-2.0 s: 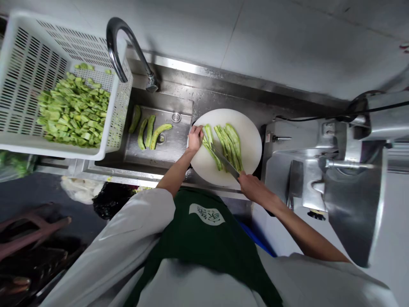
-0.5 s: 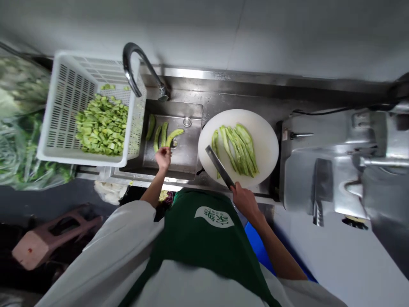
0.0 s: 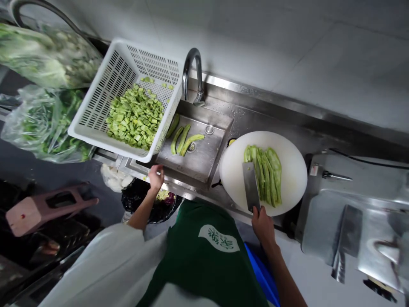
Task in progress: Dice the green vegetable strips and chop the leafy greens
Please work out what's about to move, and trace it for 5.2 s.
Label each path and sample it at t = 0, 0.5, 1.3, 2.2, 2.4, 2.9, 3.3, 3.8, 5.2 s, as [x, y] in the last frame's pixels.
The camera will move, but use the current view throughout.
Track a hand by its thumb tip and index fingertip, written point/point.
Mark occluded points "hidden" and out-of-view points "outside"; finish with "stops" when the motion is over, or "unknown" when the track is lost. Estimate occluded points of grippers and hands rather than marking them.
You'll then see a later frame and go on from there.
cleaver with dark handle: [251, 187] [253, 189] [259, 181] [256, 178] [254, 177] [254, 182] [257, 196] [264, 214] [249, 199]
curved green vegetable piece: [190, 141] [191, 138] hidden [246, 171] [246, 172] [245, 175] [248, 181] [251, 185] [240, 152]
left hand: [162, 171]/[165, 167] [190, 145]/[189, 142] unknown
right hand: [255, 208]/[257, 210] [254, 209]/[252, 206] [263, 203]/[264, 205] [257, 198]/[254, 199] [254, 194]/[251, 195] [258, 202]/[256, 206] [271, 226]/[270, 227] [285, 247]/[283, 242] [253, 221]/[252, 222]

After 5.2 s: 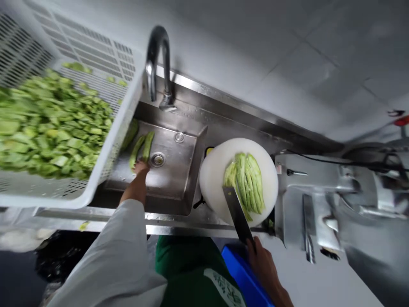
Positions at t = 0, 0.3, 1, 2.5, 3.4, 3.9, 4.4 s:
cleaver with dark handle: [238, 215] [240, 200] [245, 189] [242, 216] [228, 209] [239, 204] [238, 204]
long green vegetable piece: [148, 147] [167, 158] [228, 192] [228, 193] [229, 181] hidden hidden
right hand: [249, 242]/[246, 241] [250, 225]/[248, 226] [252, 214]/[250, 214] [254, 251]/[252, 254] [244, 237]/[243, 237] [246, 233]/[246, 232] [249, 232]/[250, 233]

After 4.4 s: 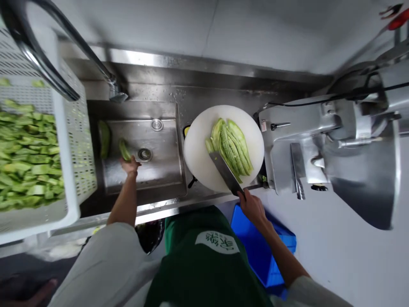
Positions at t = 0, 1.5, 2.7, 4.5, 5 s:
cleaver with dark handle: [226, 172] [214, 157] [229, 175] [219, 179] [231, 180]
long green vegetable piece: hidden [214, 173] [213, 173] [213, 150] [213, 150]
right hand: [239, 193]/[240, 192] [234, 179]/[232, 176] [245, 199]/[244, 195] [232, 198]/[232, 197] [235, 200]/[236, 203]

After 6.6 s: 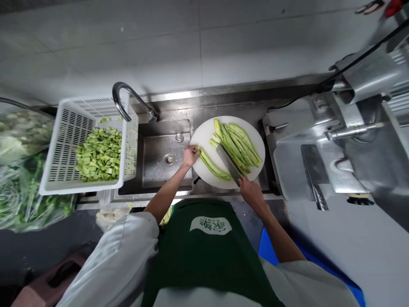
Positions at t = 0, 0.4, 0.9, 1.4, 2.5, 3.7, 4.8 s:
cleaver with dark handle: [229, 165] [205, 155] [200, 149] [222, 170] [229, 179] [266, 157] [251, 147]
bunch of green vegetable strips: [238, 145] [238, 145] [238, 145] [238, 145] [238, 145] [236, 144] [223, 154]
long green vegetable piece: [213, 167] [207, 163] [204, 158] [209, 160] [213, 163] hidden hidden
left hand: [198, 151]/[197, 148] [198, 156]/[198, 157] [203, 157]/[204, 156] [203, 157]/[204, 155] [205, 157]/[207, 150] [237, 157]/[250, 145] [204, 154]/[199, 142]
right hand: [239, 181]/[243, 183] [218, 171]/[221, 174] [209, 161]/[212, 163] [236, 185]/[241, 187] [249, 197]/[252, 197] [266, 180]/[265, 178] [259, 172]/[257, 170]

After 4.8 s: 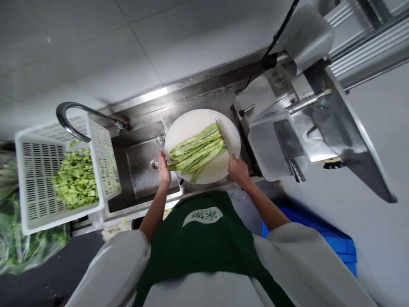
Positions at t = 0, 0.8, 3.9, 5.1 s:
left hand: [178, 156]/[171, 145] [202, 143]/[205, 140] unknown

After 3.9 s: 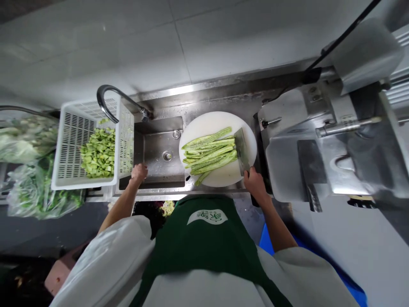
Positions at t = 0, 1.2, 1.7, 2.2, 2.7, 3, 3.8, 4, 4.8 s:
cleaver with dark handle: [242, 152] [236, 145] [234, 148] [231, 139] [220, 141] [222, 145] [213, 151] [213, 148] [210, 154]
right hand: [246, 172]/[248, 173] [245, 169]/[245, 168] [241, 169]/[242, 169] [238, 163]/[240, 162] [231, 162]/[231, 162] [231, 168]/[233, 168] [224, 173]/[226, 172] [221, 169]/[222, 168] [219, 174]/[222, 174]

